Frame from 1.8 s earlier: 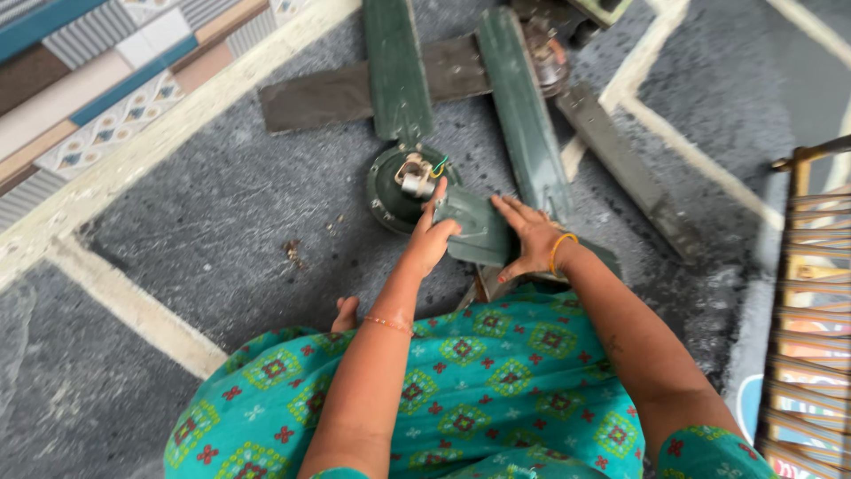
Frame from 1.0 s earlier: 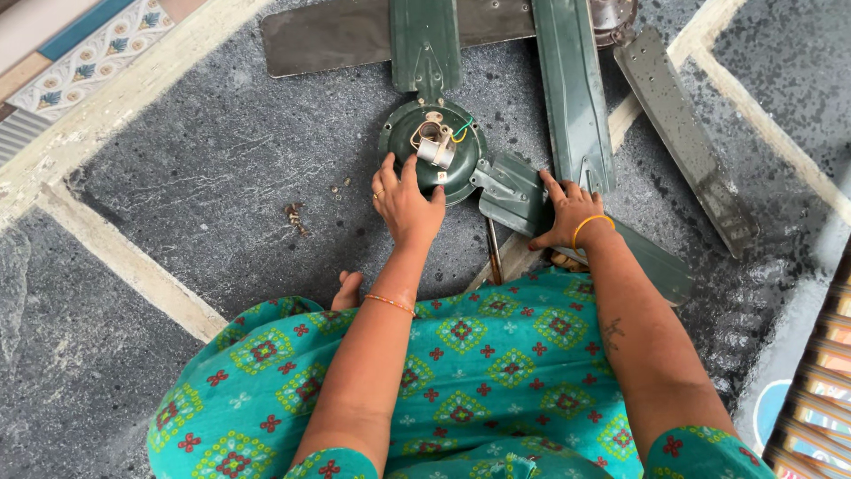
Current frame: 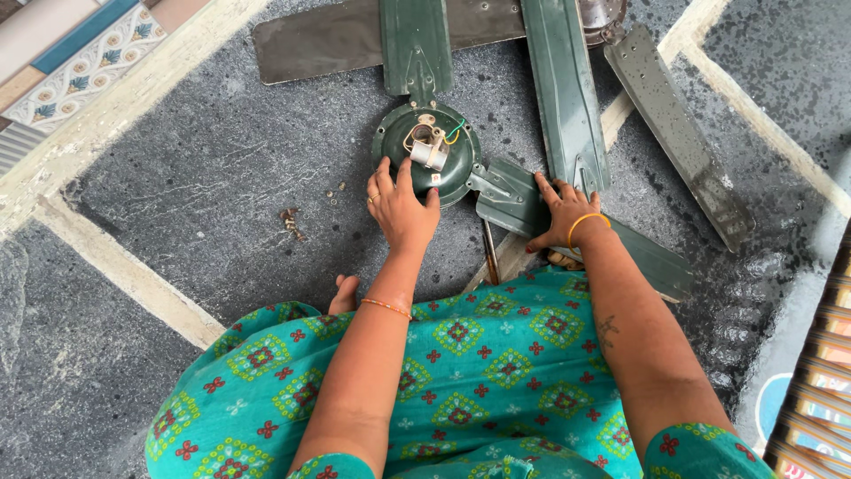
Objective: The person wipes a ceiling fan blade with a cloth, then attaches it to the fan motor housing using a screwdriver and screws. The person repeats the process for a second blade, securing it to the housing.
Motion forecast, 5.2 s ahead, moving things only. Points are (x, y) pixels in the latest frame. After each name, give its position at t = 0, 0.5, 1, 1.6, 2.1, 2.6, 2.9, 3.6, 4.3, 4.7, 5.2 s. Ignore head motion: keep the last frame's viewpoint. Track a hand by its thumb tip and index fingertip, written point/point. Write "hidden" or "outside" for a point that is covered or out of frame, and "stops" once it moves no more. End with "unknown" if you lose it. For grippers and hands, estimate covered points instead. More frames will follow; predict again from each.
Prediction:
small metal screw: hidden hidden hidden hidden (292, 225) (478, 192) (494, 207) (512, 162) (478, 163) stops
left hand: (434, 193)/(408, 159) (435, 194)/(409, 161) (376, 176)/(352, 161) (343, 190)/(340, 185) (343, 184)/(340, 189) (476, 190)/(467, 190) (487, 202)/(490, 204) (430, 216)/(396, 185) (485, 249)/(482, 213) stops
right hand: (530, 257)/(540, 171) (529, 257)/(541, 172) (519, 241)/(547, 155) (517, 232)/(549, 151) (520, 229)/(549, 154) (494, 216)/(502, 181) (495, 221)/(500, 204) (511, 163)/(514, 154) (484, 168)/(484, 158) stops

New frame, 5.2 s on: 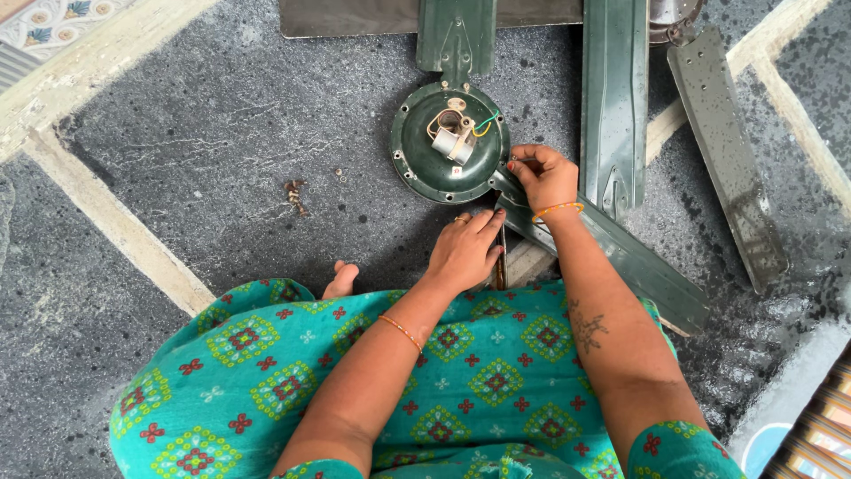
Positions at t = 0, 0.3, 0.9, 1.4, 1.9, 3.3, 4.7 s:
small thin brown screwdriver: (503, 258) (503, 258) (503, 258) (503, 258) (503, 258) (503, 258) (412, 195)
left hand: (500, 250)/(501, 213) (500, 249)/(501, 212) (501, 247)/(502, 212) (501, 247)/(503, 212) (502, 247)/(503, 212) (473, 242)/(475, 215) (421, 187)/(405, 179)
right hand: (513, 163)/(515, 152) (511, 162)/(511, 154) (508, 165)/(507, 157) (504, 166)/(509, 160) (506, 164)/(511, 162) (520, 290)/(530, 279) (509, 248)/(506, 229)

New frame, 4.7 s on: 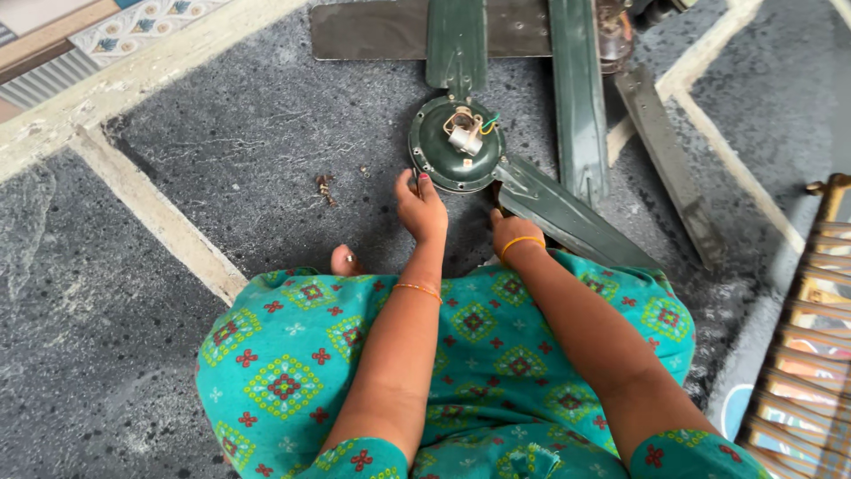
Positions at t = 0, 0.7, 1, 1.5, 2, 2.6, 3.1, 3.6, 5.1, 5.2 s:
large screwdriver with amber handle: (497, 202) (486, 211) (470, 226) (482, 201) (585, 130) (600, 99) (589, 103) stops
small thin brown screwdriver: (416, 184) (403, 188) (397, 189) (425, 203) hidden hidden hidden hidden hidden hidden
small metal screw: (504, 160) (504, 160) (504, 160) hidden hidden (521, 140) (516, 150) stops
left hand: (424, 175)/(409, 171) (410, 188)/(383, 180) (410, 189)/(389, 180) (475, 182)/(476, 173) (467, 187)/(447, 169) (464, 194)/(435, 162) stops
right hand: (501, 227)/(496, 214) (486, 232)/(480, 226) (478, 243)/(470, 242) (481, 227)/(494, 186) (572, 152)/(592, 133) (596, 100)/(625, 70) (585, 105)/(614, 78) (586, 99)/(625, 79) (580, 99)/(621, 82) (579, 98)/(623, 79)

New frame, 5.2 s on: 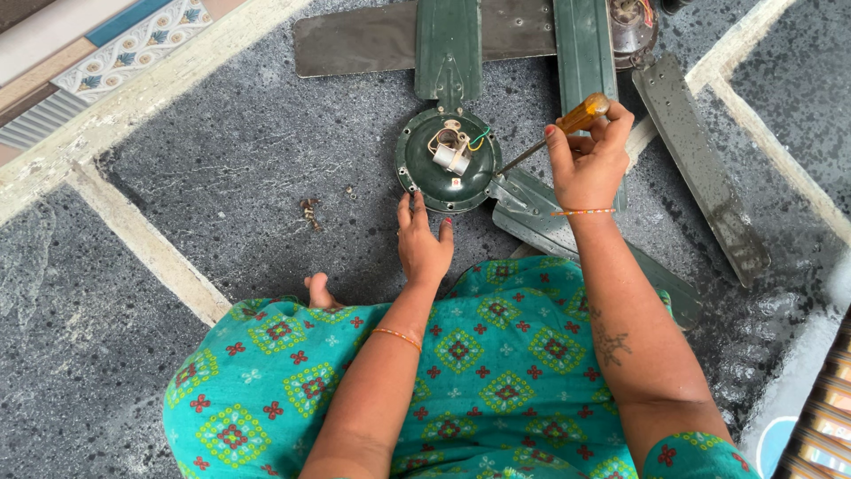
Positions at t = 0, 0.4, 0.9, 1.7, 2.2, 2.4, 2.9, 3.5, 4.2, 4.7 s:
large screwdriver with amber handle: (561, 128) (554, 127) (561, 127) (561, 132) (560, 134) (560, 131) (555, 137) (541, 136) stops
small metal screw: (499, 173) (499, 172) (497, 172) (497, 173) (496, 173) (497, 174) (489, 175) (478, 175) stops
right hand: (552, 125)/(598, 105) (561, 119)/(598, 79) (586, 110)/(608, 80) (597, 109)/(607, 95) (585, 106)/(605, 93) (594, 109)/(609, 94) (583, 110)/(605, 108) (579, 114)/(590, 107) stops

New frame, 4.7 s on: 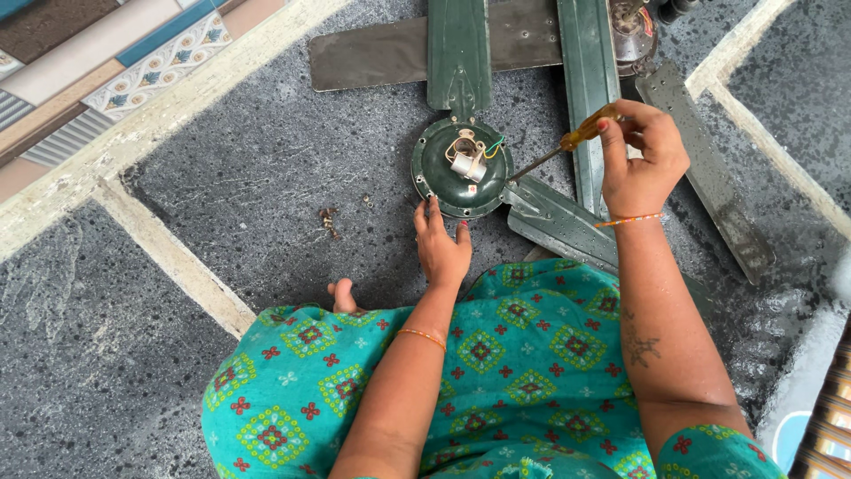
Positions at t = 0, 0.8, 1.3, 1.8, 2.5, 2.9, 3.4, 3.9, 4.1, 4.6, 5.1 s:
right hand: (606, 116)/(621, 112) (609, 116)/(620, 108) (599, 119)/(615, 107) (596, 125)/(614, 103) (588, 128)/(619, 113) (597, 123)/(624, 108) (598, 124)/(612, 95) (591, 127)/(610, 104) (590, 125)/(613, 104) stops

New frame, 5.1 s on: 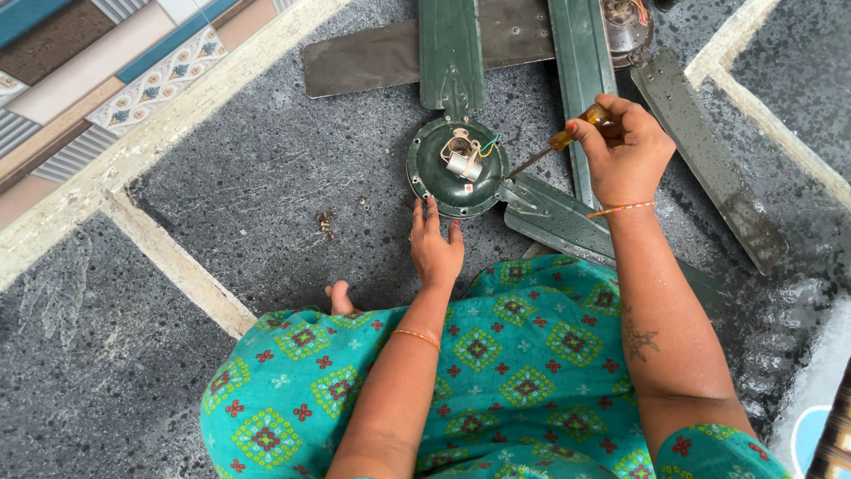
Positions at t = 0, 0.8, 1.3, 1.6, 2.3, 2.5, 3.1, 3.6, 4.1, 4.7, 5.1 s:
large screwdriver with amber handle: (562, 138) (572, 143) (572, 139) (569, 144) (600, 139) (582, 155) (543, 173) (550, 186) stops
small metal screw: hidden hidden hidden hidden hidden hidden (333, 227) (432, 211) (467, 231) (462, 224) (459, 220)
left hand: (454, 225)/(430, 197) (455, 226)/(430, 197) (454, 226)/(430, 198) (454, 226)/(430, 198) (436, 229)/(412, 203) (389, 218)/(371, 200) (372, 211)/(365, 209) (437, 213)/(440, 211) (466, 232)/(468, 226) (461, 228)/(461, 215) (461, 228)/(454, 209)
right hand: (574, 120)/(599, 100) (578, 113)/(611, 117) (581, 116)/(613, 102) (577, 125)/(603, 109) (639, 119)/(660, 130) (604, 151)/(622, 154) (562, 193)/(573, 178) (501, 193)/(494, 179) (475, 241)/(467, 225) (474, 232)/(471, 224) (471, 232)/(469, 221)

